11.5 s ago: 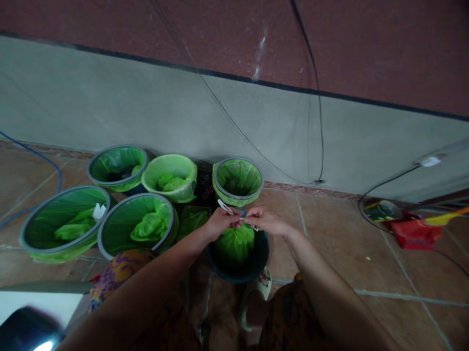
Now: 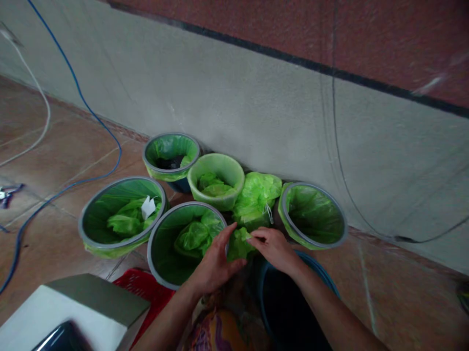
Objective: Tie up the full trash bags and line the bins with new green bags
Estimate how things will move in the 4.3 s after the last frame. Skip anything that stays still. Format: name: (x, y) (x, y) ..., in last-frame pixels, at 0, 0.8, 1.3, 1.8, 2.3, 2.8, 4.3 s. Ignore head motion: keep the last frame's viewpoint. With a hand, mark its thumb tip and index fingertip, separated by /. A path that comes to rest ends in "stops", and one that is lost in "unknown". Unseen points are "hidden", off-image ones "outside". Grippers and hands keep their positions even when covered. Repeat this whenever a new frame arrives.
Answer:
new empty green bin liner: (240, 245) outside outside hidden outside outside outside
left hand: (244, 261)/(237, 225) (260, 249)/(262, 244) unknown
right hand: (246, 238)/(250, 248) outside unknown

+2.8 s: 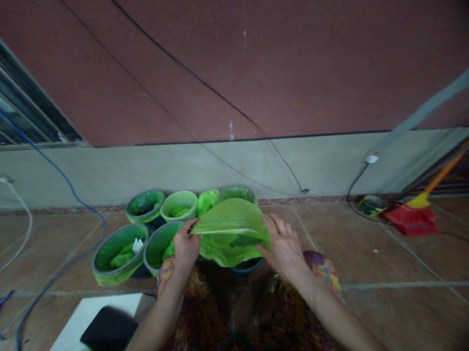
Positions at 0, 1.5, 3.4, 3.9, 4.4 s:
new empty green bin liner: (232, 232) (264, 241) (260, 209) (256, 218) (251, 204)
left hand: (195, 233)/(199, 219) (214, 241)/(220, 237) (208, 238)/(210, 230) (204, 226)/(197, 212) (247, 229)/(243, 199)
right hand: (261, 244)/(260, 219) (311, 240)/(304, 232) (325, 256)/(315, 240) (323, 239)/(317, 219) (248, 237)/(234, 205)

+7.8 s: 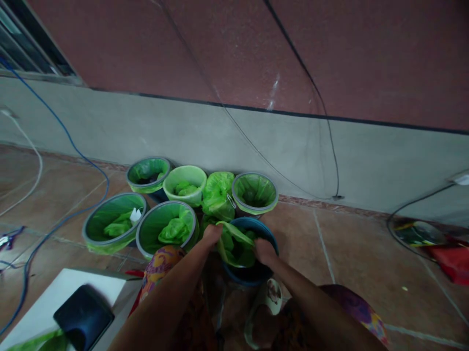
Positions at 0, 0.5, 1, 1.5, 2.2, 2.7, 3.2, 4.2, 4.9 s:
new empty green bin liner: (237, 244) (250, 253) (248, 247) (249, 247) (248, 246) (246, 243) (248, 246) stops
left hand: (221, 225)/(222, 233) (233, 236)/(230, 223) (239, 223)/(242, 224) (243, 224)/(244, 224) (243, 230)/(245, 224) (237, 218)/(237, 221) (246, 225)/(249, 213) (248, 221)/(248, 223) (244, 225)/(245, 210)

